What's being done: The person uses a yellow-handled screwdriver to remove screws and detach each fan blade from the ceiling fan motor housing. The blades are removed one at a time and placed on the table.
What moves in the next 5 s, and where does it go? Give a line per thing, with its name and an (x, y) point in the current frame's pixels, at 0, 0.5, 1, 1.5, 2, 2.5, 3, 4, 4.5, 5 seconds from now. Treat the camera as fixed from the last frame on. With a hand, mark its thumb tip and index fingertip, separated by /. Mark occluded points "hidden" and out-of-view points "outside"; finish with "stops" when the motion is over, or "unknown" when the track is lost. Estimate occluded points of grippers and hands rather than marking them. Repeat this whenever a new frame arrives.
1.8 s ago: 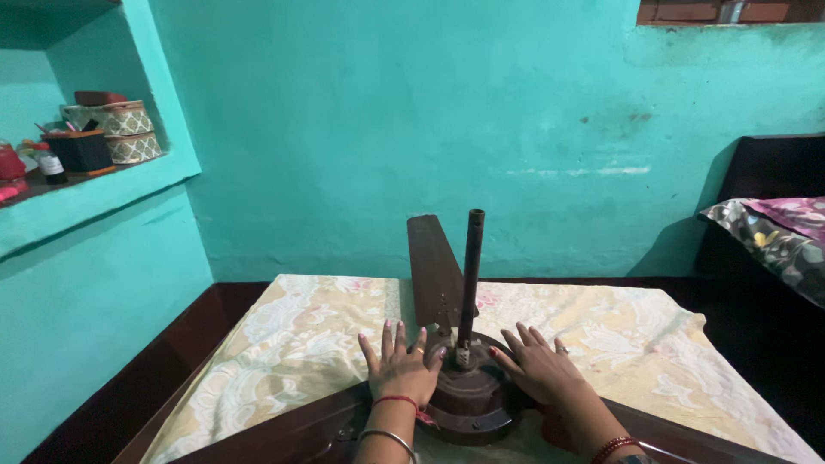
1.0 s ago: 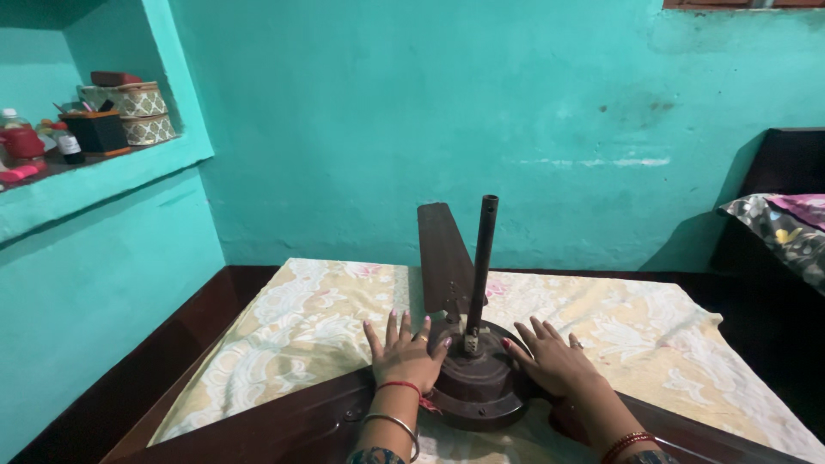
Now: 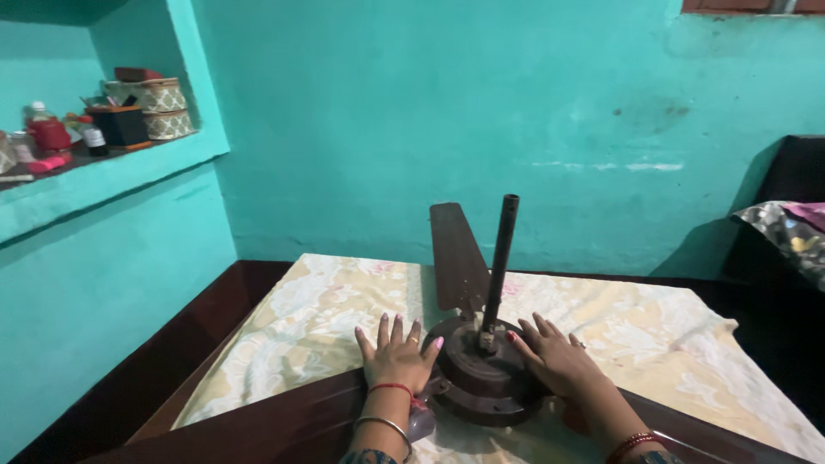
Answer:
yellow-handled screwdriver: hidden hidden hidden hidden hidden hidden (450, 263) (560, 297) (557, 293) (564, 294)
left hand: (439, 340)/(415, 318) (390, 290)/(421, 285) (370, 335)/(409, 307) (484, 351)/(441, 313) outside/(454, 462) outside (473, 261)/(456, 208) (582, 306)/(575, 250) (580, 301)/(568, 249) (585, 299)/(574, 247)
right hand: (514, 341)/(523, 318) (596, 314)/(531, 296) (617, 343)/(543, 309) (499, 375)/(523, 327) (502, 429)/(527, 347) (501, 429)/(527, 347) (500, 430)/(532, 345) (535, 444)/(554, 364) stops

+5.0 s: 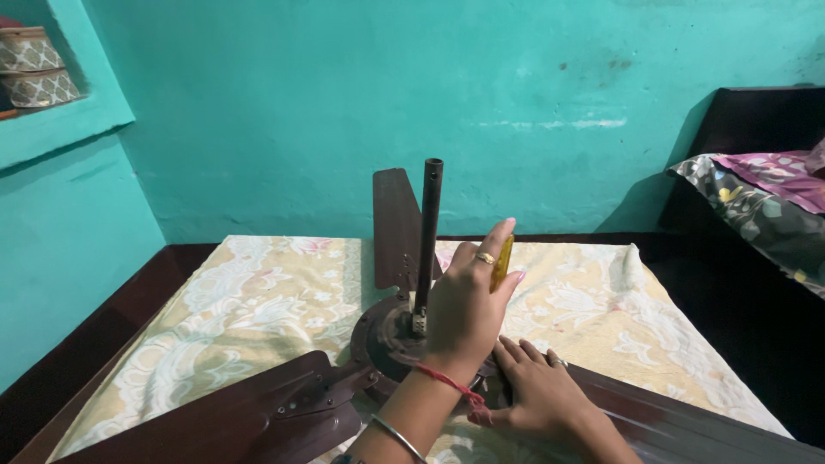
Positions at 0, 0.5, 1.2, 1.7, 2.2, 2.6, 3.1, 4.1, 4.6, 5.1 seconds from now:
left hand: (522, 274)/(509, 218) (524, 282)/(527, 218) (531, 280)/(530, 226) (524, 274)/(527, 213) (528, 273)/(525, 218) (529, 272)/(521, 219) (520, 270)/(516, 214) (526, 273)/(528, 215) stops
right hand: (476, 425)/(498, 335) (532, 436)/(514, 351) (513, 437)/(495, 341) (518, 435)/(498, 345) (521, 436)/(498, 346) (518, 435)/(499, 345) stops

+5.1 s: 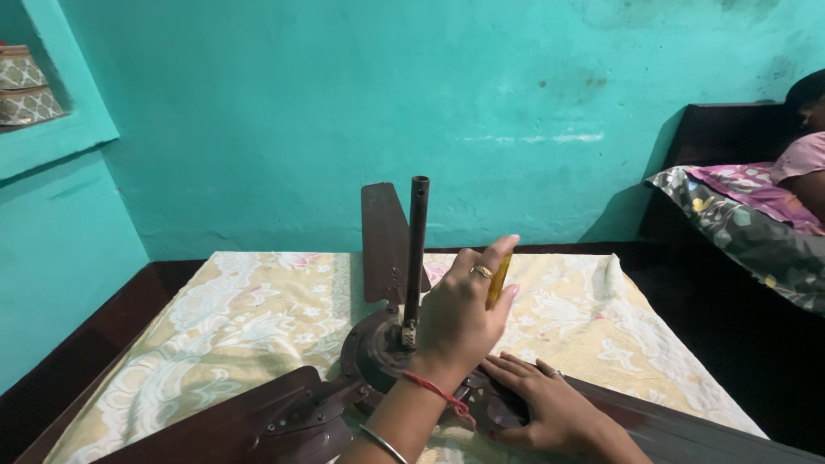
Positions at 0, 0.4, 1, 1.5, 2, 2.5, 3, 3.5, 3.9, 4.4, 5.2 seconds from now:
yellow-handled screwdriver: (496, 286) (495, 284) (496, 283) (496, 285) (493, 282) (496, 287) (490, 282) (492, 286) (486, 285) (339, 269) (202, 293)
left hand: (514, 289)/(511, 233) (509, 287)/(507, 228) (507, 286)/(504, 225) (515, 285)/(514, 229) (504, 288)/(500, 224) (510, 288)/(508, 231) (503, 285)/(496, 226) (508, 288)/(503, 226) (511, 285)/(496, 228) (367, 269)/(330, 213) (225, 290)/(200, 235)
right hand: (500, 442)/(482, 355) (500, 441)/(485, 357) (500, 443)/(484, 357) (502, 445)/(482, 355) (502, 443)/(484, 356) (499, 441)/(482, 356) (500, 442)/(481, 354) (502, 444)/(483, 357) (478, 403)/(476, 361) (464, 372)/(459, 358) (296, 355)/(293, 348)

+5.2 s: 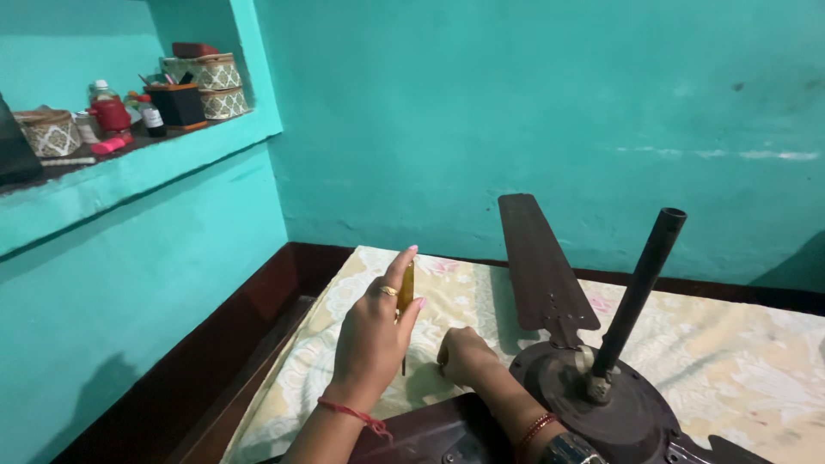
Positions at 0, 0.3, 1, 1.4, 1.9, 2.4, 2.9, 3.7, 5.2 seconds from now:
yellow-handled screwdriver: (405, 303) (426, 285) (756, 344) (750, 345) (752, 342) (758, 344) (747, 341) (747, 336) (727, 325)
brown fan blade: (741, 454) (741, 454) (741, 454) (741, 454) (741, 454) outside outside outside outside
left hand: (422, 302)/(409, 244) (445, 282)/(414, 225) (786, 353)/(795, 280) (774, 355)/(784, 287) (774, 354)/(782, 284) (779, 355)/(790, 284) (770, 349)/(778, 276) (771, 348)/(782, 278) (752, 335)/(753, 271)
right hand: (446, 369)/(443, 361) (469, 368)/(469, 352) outside/(677, 407) outside/(672, 408) outside/(676, 412) outside/(673, 414) outside/(673, 412) outside/(707, 424) (764, 443)/(743, 435)

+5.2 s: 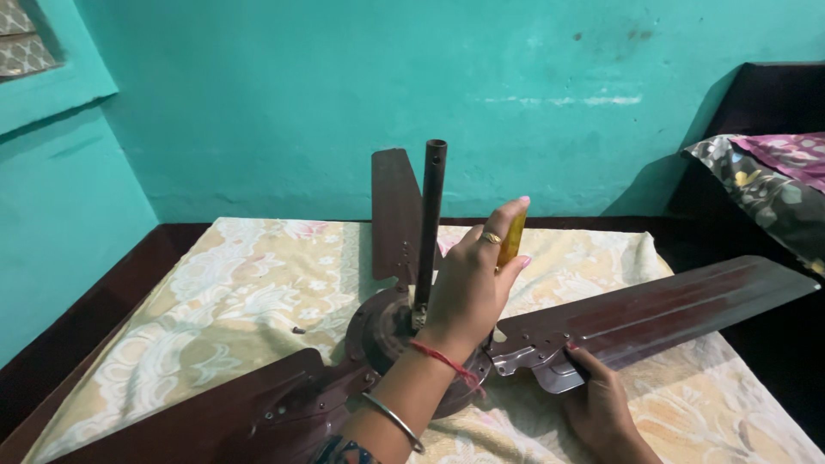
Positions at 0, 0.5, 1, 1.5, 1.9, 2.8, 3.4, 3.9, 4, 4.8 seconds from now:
yellow-handled screwdriver: (508, 251) (509, 258) (513, 260) (520, 249) (527, 257) (523, 256) (524, 246) (521, 256) (525, 245) (526, 251)
left hand: (529, 258)/(523, 198) (529, 270)/(527, 201) (521, 266)/(524, 190) (528, 265)/(531, 197) (539, 268)/(541, 200) (541, 262)/(540, 196) (535, 258)/(541, 190) (535, 259)/(538, 194) (534, 257)/(539, 195) (533, 259)/(538, 188)
right hand: (574, 347)/(562, 343) (578, 347)/(568, 342) (577, 350)/(565, 347) (563, 375)/(560, 354) (577, 352)/(568, 347) (575, 352)/(574, 344) stops

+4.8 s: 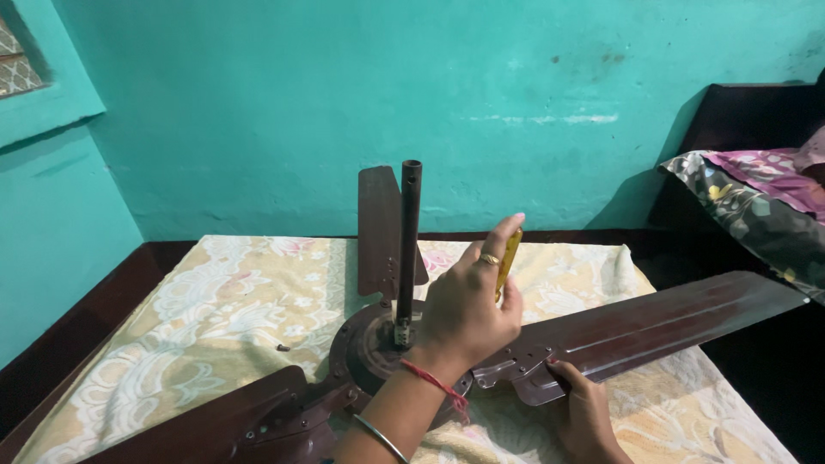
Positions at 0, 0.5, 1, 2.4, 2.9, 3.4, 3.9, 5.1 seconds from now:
yellow-handled screwdriver: (505, 271) (506, 272) (508, 263) (483, 260) (488, 344) (492, 341) (482, 342) (271, 311)
brown fan blade: (644, 327) (643, 329) (644, 328) (647, 333) (649, 335) (650, 337) (646, 336) (636, 278)
left hand: (513, 278)/(515, 210) (526, 281)/(521, 217) (517, 281)/(518, 215) (499, 259)/(457, 202) (478, 354)/(479, 348) (479, 352)/(474, 355) (476, 355)/(469, 352) (278, 320)/(270, 311)
right hand: (556, 362)/(550, 358) (557, 362)/(548, 360) (558, 362)/(548, 359) (558, 365)/(553, 360) (560, 368)/(549, 366) (560, 369)/(554, 365) (558, 369)/(556, 362) (592, 357)/(591, 341)

